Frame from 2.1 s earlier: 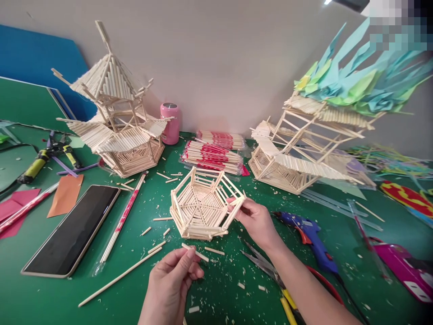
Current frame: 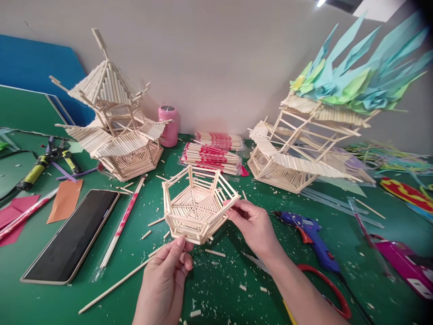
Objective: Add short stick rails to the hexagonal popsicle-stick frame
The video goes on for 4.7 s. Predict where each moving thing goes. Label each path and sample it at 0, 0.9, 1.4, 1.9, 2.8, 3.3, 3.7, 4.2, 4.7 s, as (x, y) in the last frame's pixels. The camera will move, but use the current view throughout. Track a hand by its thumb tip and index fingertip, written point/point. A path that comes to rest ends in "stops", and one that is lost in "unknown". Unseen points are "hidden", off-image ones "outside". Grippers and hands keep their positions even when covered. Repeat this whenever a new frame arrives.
hexagonal stick frame: (198, 205) (198, 205) (198, 205) (198, 204) (199, 204) (200, 204) (204, 203) (206, 209) (224, 218)
left hand: (188, 237)/(188, 239) (186, 235)/(186, 237) (186, 234)/(186, 237) (187, 234)/(186, 237) (189, 233)/(189, 236) (187, 243)/(186, 243) (182, 227)/(178, 207) (193, 211)/(190, 230) (204, 196)/(199, 216)
right hand: (226, 208)/(222, 206) (226, 210)/(219, 207) (226, 210)/(220, 208) (226, 210)/(219, 207) (226, 209)/(219, 208) (228, 207)/(221, 203) (231, 201)/(224, 199) (236, 197)/(229, 194) (267, 215)/(273, 200)

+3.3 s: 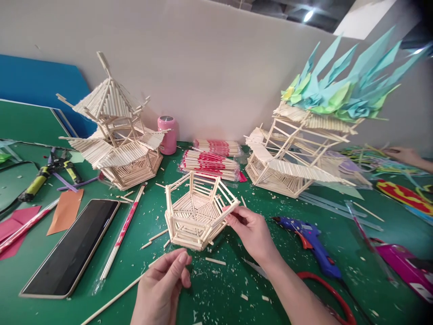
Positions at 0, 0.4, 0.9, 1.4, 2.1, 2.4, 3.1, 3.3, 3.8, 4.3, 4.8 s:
hexagonal stick frame: (199, 211) (203, 210) (205, 216) (220, 226) (195, 221) (195, 221) (195, 221) (196, 222) (196, 230) stops
left hand: (186, 251)/(186, 251) (182, 235)/(177, 215) (192, 219)/(189, 238) (202, 204)/(198, 223) (198, 211)/(194, 228) (197, 212)/(193, 227) (199, 212)/(194, 228) (197, 211)/(192, 228) (191, 232)/(191, 235) (196, 235)/(194, 238) (194, 232)/(192, 240)
right hand: (226, 214)/(219, 210) (229, 208)/(223, 205) (234, 203)/(227, 200) (263, 221)/(269, 206) (220, 229)/(210, 226) (218, 228)/(207, 228) (218, 230)/(208, 230) (241, 226)/(232, 211) (243, 258)/(241, 252) (208, 258)/(204, 256) (211, 253)/(207, 248)

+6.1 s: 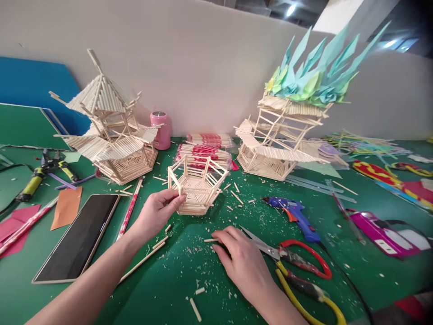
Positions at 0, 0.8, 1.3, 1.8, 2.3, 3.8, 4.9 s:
short wooden stick piece: (196, 310) (196, 310) (196, 310) (196, 310) (196, 310) (196, 310) (177, 237)
red and yellow scissors: (277, 255) (277, 255) (271, 251) (279, 242) stops
left hand: (186, 197)/(187, 206) (136, 225)/(139, 227) (148, 231)/(149, 236) (147, 231)/(148, 239) (148, 227)/(149, 235) (181, 294)/(189, 297) (181, 238)/(179, 249)
right hand: (219, 244)/(211, 240) (217, 245)/(213, 248) (272, 260)/(270, 241) (281, 256)/(279, 241) (250, 229)/(244, 235) (229, 234)/(224, 241) (233, 230)/(229, 224)

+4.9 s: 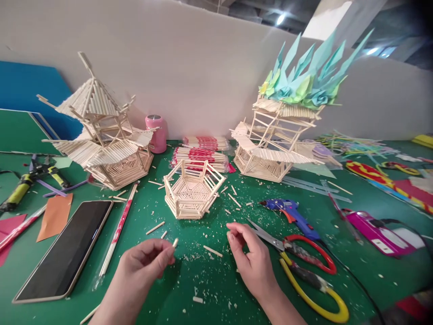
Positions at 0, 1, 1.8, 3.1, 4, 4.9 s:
hexagonal stick frame: (193, 190) (193, 190) (193, 190) (190, 179) stops
short wooden stick piece: (174, 246) (210, 251) (190, 246) hidden hidden hidden
left hand: (177, 246)/(176, 259) (201, 252)/(193, 278) (193, 248)/(193, 265) (188, 196)/(191, 200) (188, 198)/(188, 205) (187, 202)/(188, 210)
right hand: (231, 236)/(228, 229) (212, 236)/(213, 248) (212, 212)/(208, 205) (202, 177)/(202, 186) (200, 180)/(199, 189) (200, 183)/(197, 192)

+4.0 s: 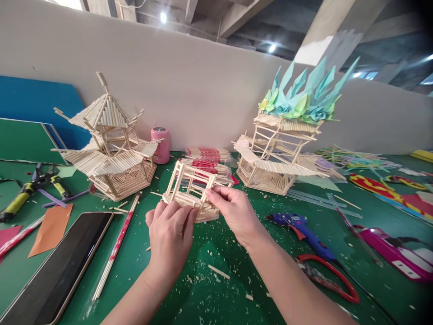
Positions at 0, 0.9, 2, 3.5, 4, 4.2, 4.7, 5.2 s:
hexagonal stick frame: (194, 191) (194, 192) (190, 202) stops
short wooden stick piece: hidden hidden (144, 234) (165, 255) (167, 257) (168, 260) (180, 263) (179, 263)
short wooden stick piece: (238, 203) (238, 203) (238, 203) hidden hidden (238, 202) (196, 259) (185, 261)
left hand: (192, 210)/(192, 217) (192, 214)/(192, 222) (149, 243)/(149, 250) (164, 263)/(159, 281) (167, 263)/(163, 283) (168, 265)/(162, 285) (184, 268)/(177, 291) (181, 267)/(179, 289)
right hand: (205, 191)/(204, 200) (205, 193)/(202, 203) (196, 257)/(190, 257) (236, 202)/(237, 197) unknown

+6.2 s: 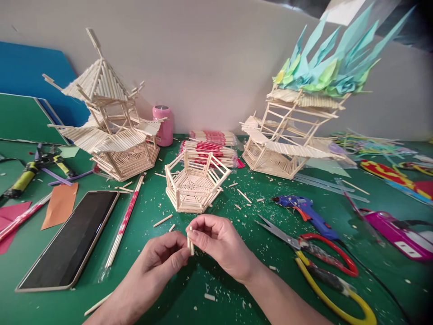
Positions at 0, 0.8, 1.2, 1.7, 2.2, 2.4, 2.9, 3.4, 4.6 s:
short wooden stick piece: (189, 241) (189, 238) (186, 236) (186, 240) (185, 235) (191, 231) (205, 224) (208, 221) (203, 233)
short wooden stick piece: (192, 244) (193, 231) (200, 229) (207, 228) (202, 229) (202, 229) (202, 229) (202, 229) hidden
short wooden stick piece: hidden hidden hidden hidden (126, 184) (126, 184) (134, 183) (142, 181) (201, 230)
left hand: (193, 245)/(187, 265) (196, 242)/(190, 262) (185, 241)/(181, 262) (185, 239)/(178, 257) (185, 236)/(179, 253) (189, 236)/(183, 253) (131, 181)/(130, 186) (141, 188)/(141, 193) (208, 231)/(203, 248)
right hand: (184, 236)/(188, 236) (189, 229)/(192, 236) (200, 232)/(196, 237) (207, 217)/(203, 222) (206, 219)/(199, 219) (198, 226)/(193, 229) (209, 212)/(205, 227) (208, 215)/(204, 227) (199, 223)/(199, 238)

